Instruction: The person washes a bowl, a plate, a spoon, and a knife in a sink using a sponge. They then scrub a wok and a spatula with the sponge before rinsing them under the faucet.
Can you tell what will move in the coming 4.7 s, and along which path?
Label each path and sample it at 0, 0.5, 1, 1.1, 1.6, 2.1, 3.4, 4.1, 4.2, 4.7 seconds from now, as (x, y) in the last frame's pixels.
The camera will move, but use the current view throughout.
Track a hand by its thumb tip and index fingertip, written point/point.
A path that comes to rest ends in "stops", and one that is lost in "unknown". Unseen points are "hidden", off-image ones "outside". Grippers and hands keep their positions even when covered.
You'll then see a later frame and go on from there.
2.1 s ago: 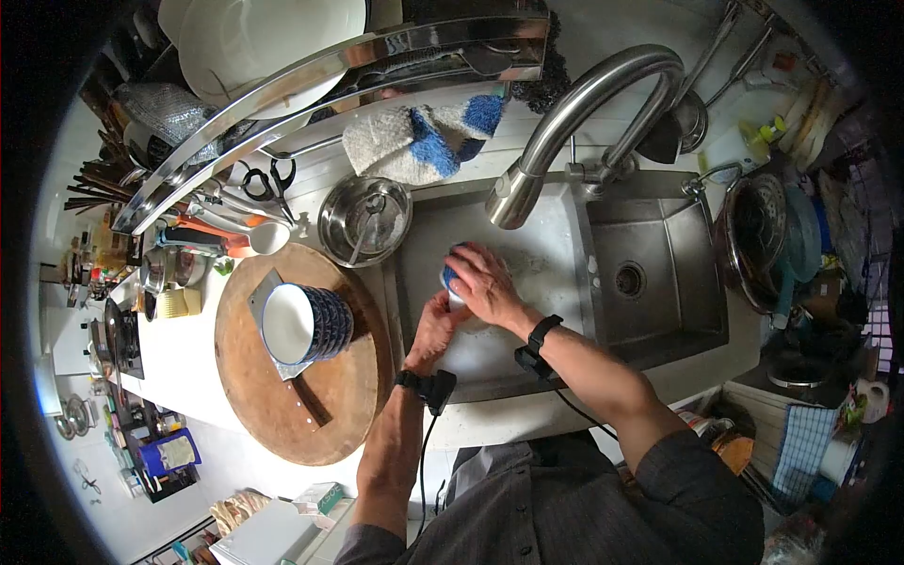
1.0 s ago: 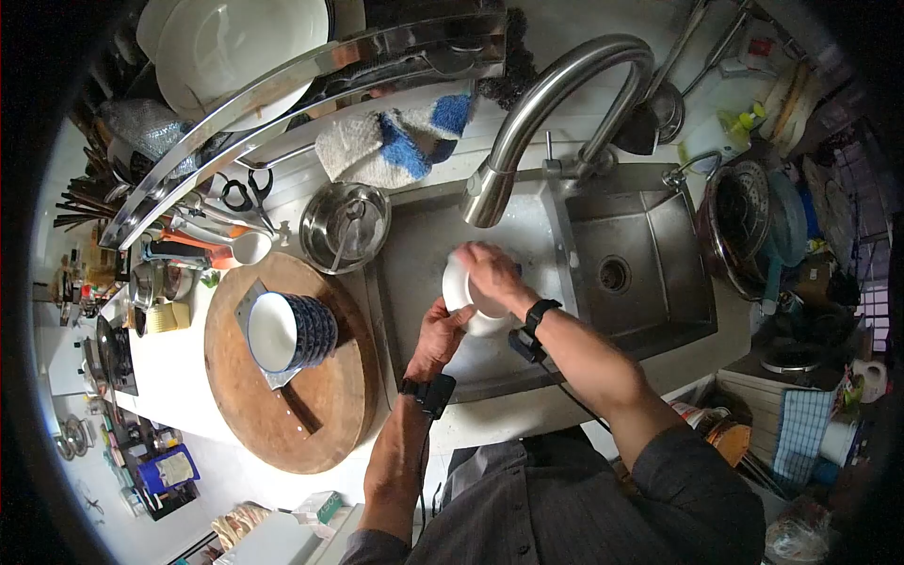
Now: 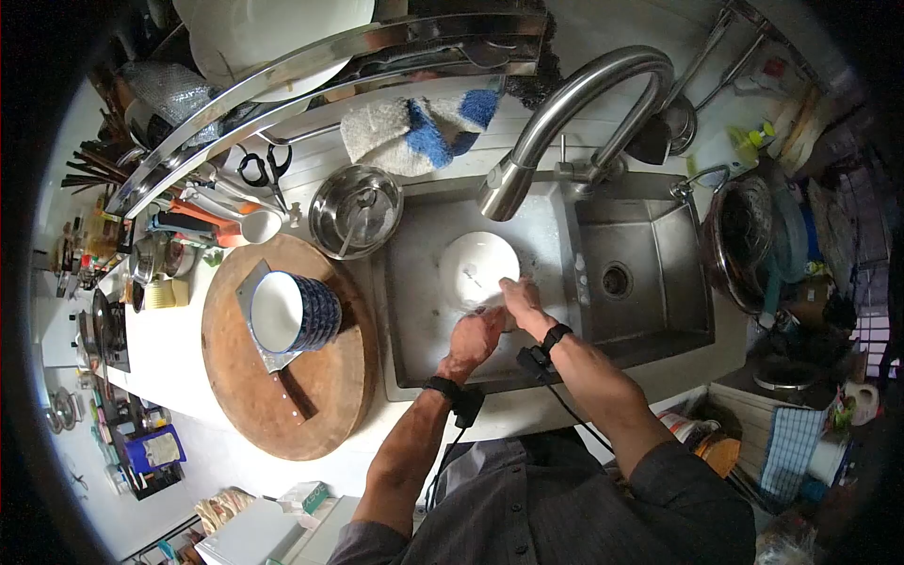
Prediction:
round white plate: (479, 270) (497, 279) (487, 271) (488, 272) (490, 278) (482, 292) (251, 407) stops
blue and white dishcloth: (512, 313) (522, 324) (514, 317) (515, 314) (511, 317) (517, 333) (404, 346) (464, 288) (471, 287) hidden
left hand: (499, 322)/(497, 312) (473, 338)/(469, 337) (475, 329)/(470, 334) (479, 323)/(478, 331) (471, 304)/(475, 304) (444, 314)/(450, 314) (275, 435)/(281, 426) (373, 374)/(386, 381) (400, 357)/(410, 363) (468, 298)/(461, 296)
right hand: (500, 282)/(505, 290) (516, 287)/(521, 295) (508, 286)/(511, 284) (510, 284)/(511, 283) (509, 290)/(505, 285) (497, 320)/(493, 293) (393, 347)/(398, 335) (474, 301)/(472, 275) (487, 310)/(478, 286) (520, 325)/(519, 325)

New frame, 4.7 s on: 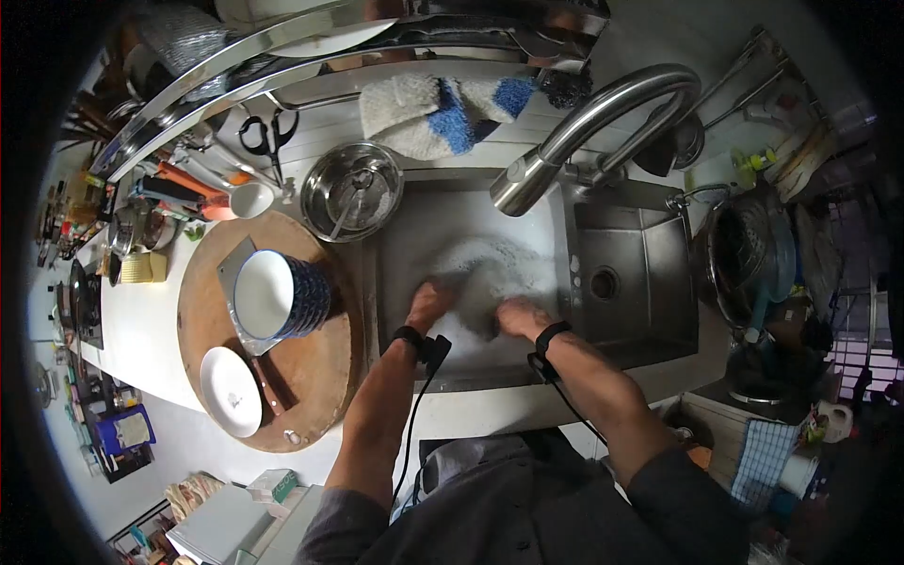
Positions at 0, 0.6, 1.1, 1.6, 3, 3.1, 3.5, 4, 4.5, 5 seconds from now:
square white plate with fish design: hidden hidden hidden (505, 324) (480, 290) (482, 285) (471, 279) (479, 287) (486, 302) (470, 289)
blue and white dishcloth: hidden hidden hidden (496, 288) (508, 275) (498, 286) (475, 316) (498, 290) (486, 268) (500, 288)
left hand: (459, 291)/(451, 289) (472, 291)/(466, 287) (490, 299)/(490, 272) (492, 316)/(490, 291) (443, 280)/(463, 275) (444, 280)/(465, 276) (433, 279)/(454, 273) (443, 286)/(458, 279) (453, 293)/(460, 289) (443, 287)/(449, 280)
right hand: (509, 322)/(507, 322) (513, 310)/(511, 310) (493, 292)/(496, 281) (508, 283)/(514, 266) (505, 294)/(497, 272) (494, 302)/(488, 277) (484, 325)/(471, 312) (511, 286)/(514, 284) (493, 265)/(501, 255) (508, 284)/(521, 276)

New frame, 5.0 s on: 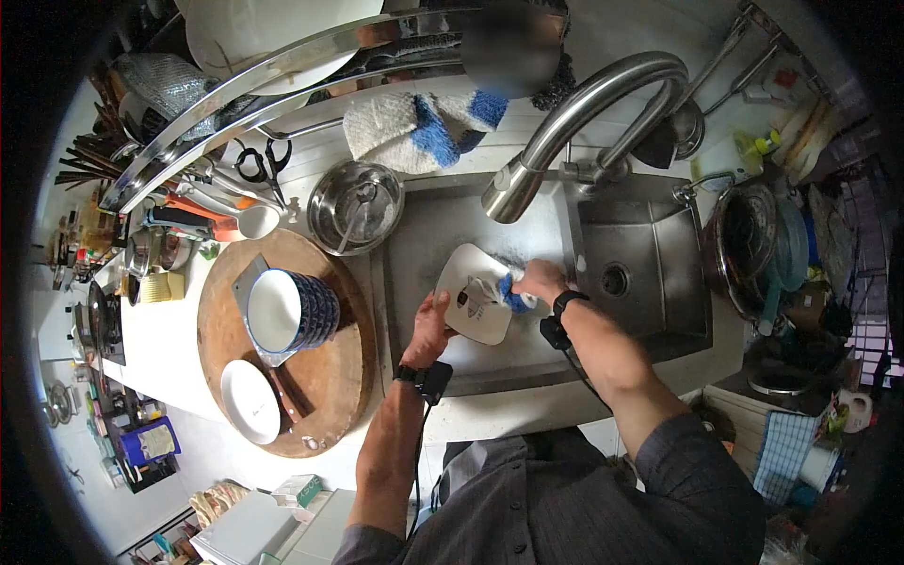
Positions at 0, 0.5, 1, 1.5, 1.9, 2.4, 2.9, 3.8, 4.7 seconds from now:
square white plate with fish design: (476, 294) (494, 289) (476, 287) (482, 285) (485, 283) (495, 294) (455, 281) (477, 287) (492, 293)
blue and white dishcloth: (508, 291) (456, 291) (502, 286) (511, 273) (517, 262) (520, 269) (469, 281) (505, 271) hidden
left hand: (449, 294)/(456, 286) (451, 285)/(473, 289) (436, 286)/(453, 283) (465, 302)/(450, 291) (480, 322)/(477, 301) (470, 318)/(471, 309) (452, 300)/(453, 292) (463, 306)/(464, 292) (476, 315)/(480, 302)
right hand: (516, 287)/(529, 278) (464, 295)/(463, 289) (511, 280)/(522, 262) (508, 284)/(519, 283) (516, 273)/(519, 282) (521, 264)/(527, 268) (469, 289)/(472, 277) (506, 270)/(508, 269) (495, 258)/(499, 261)

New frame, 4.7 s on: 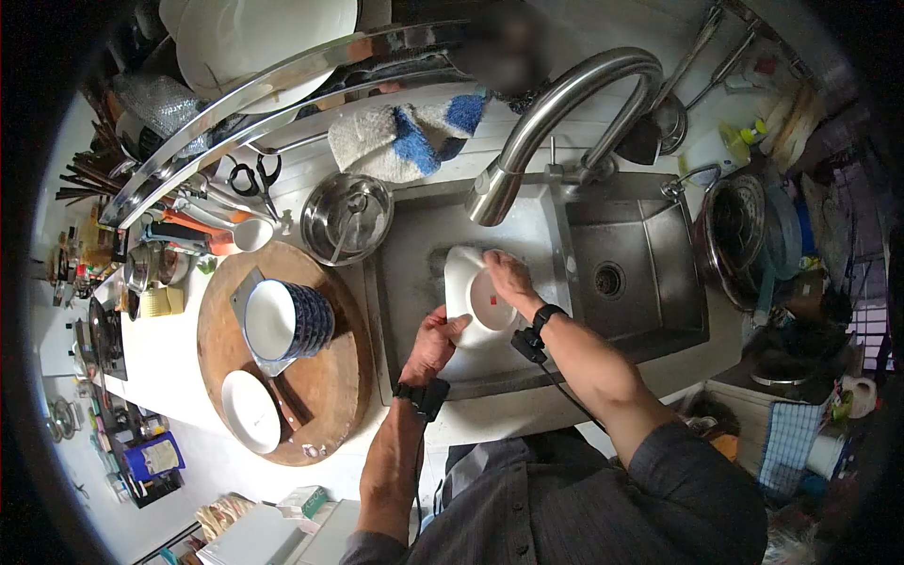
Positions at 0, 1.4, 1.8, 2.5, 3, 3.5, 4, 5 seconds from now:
square white plate with fish design: (483, 297) (459, 281) (489, 272) (496, 286) (489, 271) (488, 278) (500, 288) (237, 411)
blue and white dishcloth: hidden (502, 279) (494, 317) (506, 330) (519, 314) (518, 319) (522, 337) (507, 327)
left hand: (467, 319)/(471, 306) (454, 303)/(456, 291) (483, 319)/(493, 302) (472, 335)/(474, 331) (469, 335)/(467, 336) (450, 306)/(457, 309) (444, 322)/(442, 315) (263, 452)/(266, 444)
right hand: (486, 262)/(490, 266) (496, 265)/(499, 270) (489, 286)/(498, 284) (502, 295)/(510, 298) (517, 276)/(529, 284) (519, 286)/(518, 283) (512, 316)/(507, 300) (491, 323)/(493, 314)

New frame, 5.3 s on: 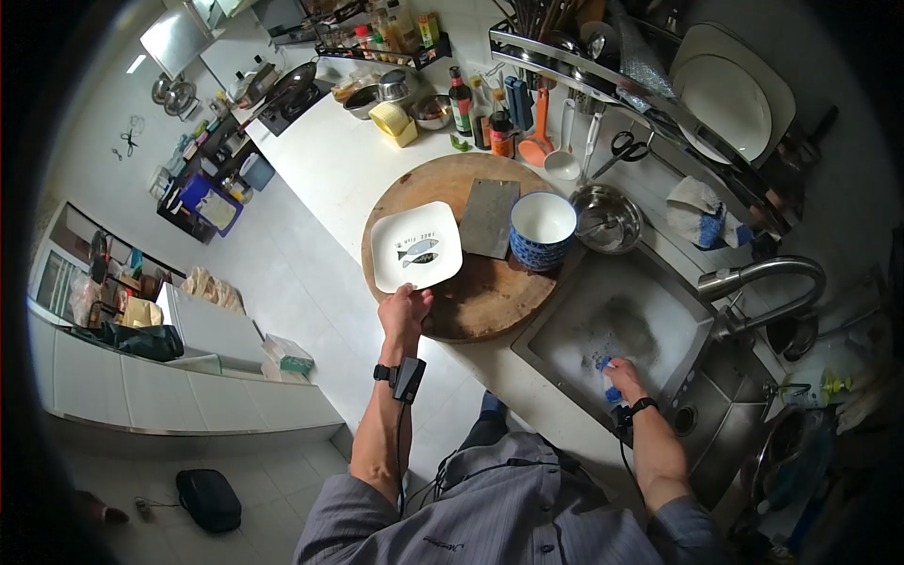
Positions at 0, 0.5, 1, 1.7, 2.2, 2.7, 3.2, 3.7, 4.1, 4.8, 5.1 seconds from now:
square white plate with fish design: hidden hidden hidden hidden hidden (605, 372) (611, 369) (618, 361) (618, 359) (626, 343) (626, 343)
blue and white dishcloth: (609, 377) (608, 376) (628, 350) (632, 359) (629, 346) (624, 334) (624, 333) (619, 336) (641, 346) (595, 352) (645, 339)
left hand: (409, 286)/(414, 287) (406, 281)/(410, 294) (595, 329)/(589, 338) (609, 366)/(603, 363) (575, 352)/(578, 350) (595, 358)/(603, 352) (599, 362)/(607, 353) (602, 361)/(612, 350) (600, 360)/(609, 349) (608, 320)/(612, 334) (616, 321)/(616, 330)
right hand: (603, 370)/(607, 365) (600, 361)/(602, 360) (626, 361)/(634, 347) (639, 368)/(638, 368) (640, 354)/(647, 350) (624, 363)/(627, 343) (626, 345)/(625, 339) (622, 343)/(624, 334) (640, 346)/(640, 341) (599, 351)/(603, 345) (642, 348)/(644, 339)

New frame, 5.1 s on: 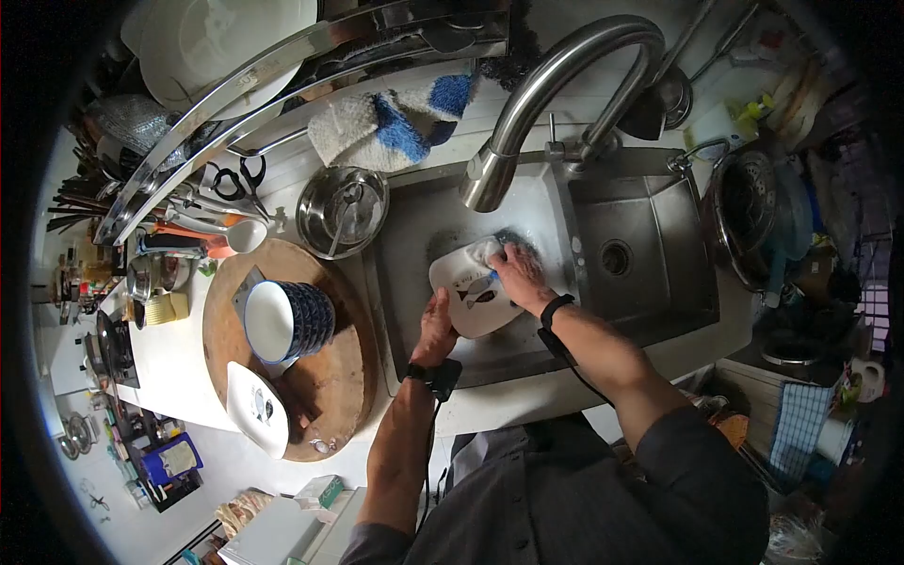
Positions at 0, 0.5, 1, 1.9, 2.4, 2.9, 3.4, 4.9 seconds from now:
square white plate with fish design: (476, 288) (466, 266) (481, 288) (468, 264) (466, 267) (479, 281) (478, 272) (483, 273)
blue and white dishcloth: (493, 258) (460, 288) (495, 248) (503, 262) (428, 285) (522, 289) (433, 272) (532, 281)
left hand: (442, 288)/(457, 282) (436, 280)/(445, 272) (456, 292)/(457, 285) (468, 301)/(462, 290) (464, 299)/(463, 283) (471, 304)/(469, 283) (467, 294)/(466, 277) (455, 287)/(459, 277)
right hand: (498, 270)/(494, 259) (473, 300)/(470, 292) (501, 253)/(508, 240) (510, 251)/(518, 246) (445, 293)/(435, 276) (502, 240)/(502, 245) (445, 284)/(440, 266) (509, 237)/(501, 243)

